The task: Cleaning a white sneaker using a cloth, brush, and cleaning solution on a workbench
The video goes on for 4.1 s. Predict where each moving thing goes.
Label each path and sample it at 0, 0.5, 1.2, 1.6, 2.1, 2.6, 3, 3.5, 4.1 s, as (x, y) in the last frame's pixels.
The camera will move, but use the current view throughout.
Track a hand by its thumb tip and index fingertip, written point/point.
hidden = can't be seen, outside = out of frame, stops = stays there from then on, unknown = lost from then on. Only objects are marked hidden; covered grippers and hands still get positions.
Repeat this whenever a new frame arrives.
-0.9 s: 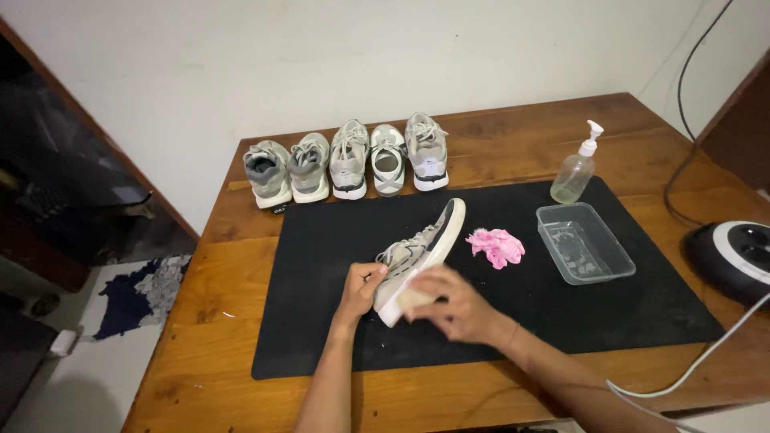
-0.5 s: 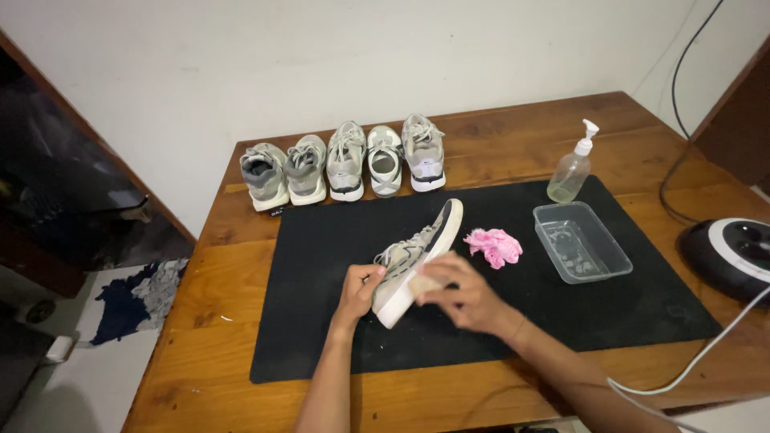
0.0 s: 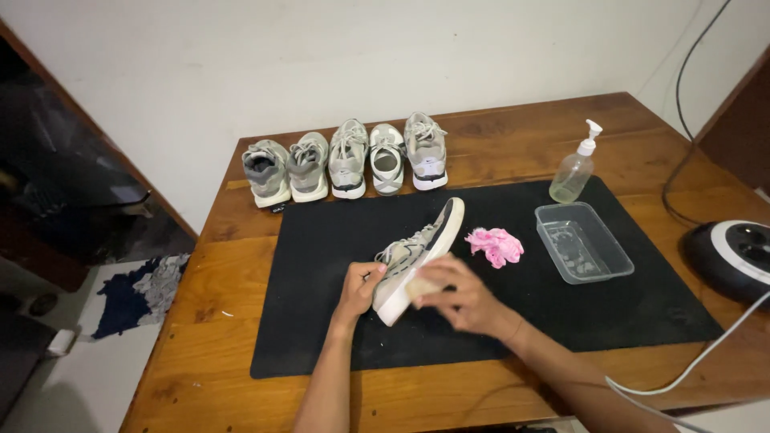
wooden scrub brush: (425, 287) (425, 287) (412, 304) (408, 310) (409, 309) (552, 204) (568, 238) (578, 252) (578, 252)
pink cloth: (494, 245) (494, 245) (494, 245) (494, 245) (494, 245) (494, 245) (494, 245) (480, 243) (394, 305)
right hand: (429, 301)/(418, 303) (426, 299)/(416, 301) (417, 314)/(407, 317) (415, 319)/(405, 322) (416, 318)/(404, 322) (539, 215)/(545, 211) (557, 238)/(562, 234) (481, 253)/(476, 240) (412, 313)/(396, 305)

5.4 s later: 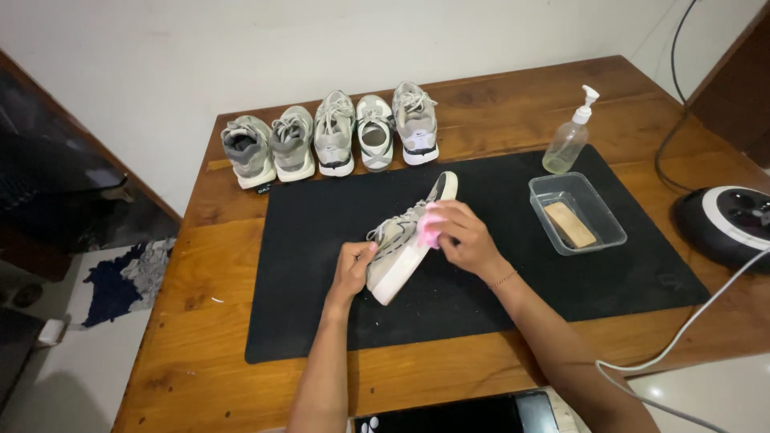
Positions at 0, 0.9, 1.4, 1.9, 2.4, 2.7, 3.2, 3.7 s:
pink cloth: (430, 229) (388, 299) (421, 234) (409, 262) (385, 293) (428, 240) (480, 191) (474, 199)
right hand: (436, 231)/(423, 233) (386, 318)/(391, 316) (423, 241)/(416, 246) (404, 268)/(406, 269) (386, 301)/(386, 306) (426, 245)/(422, 246) (487, 191)/(481, 187) (476, 208)/(466, 203)

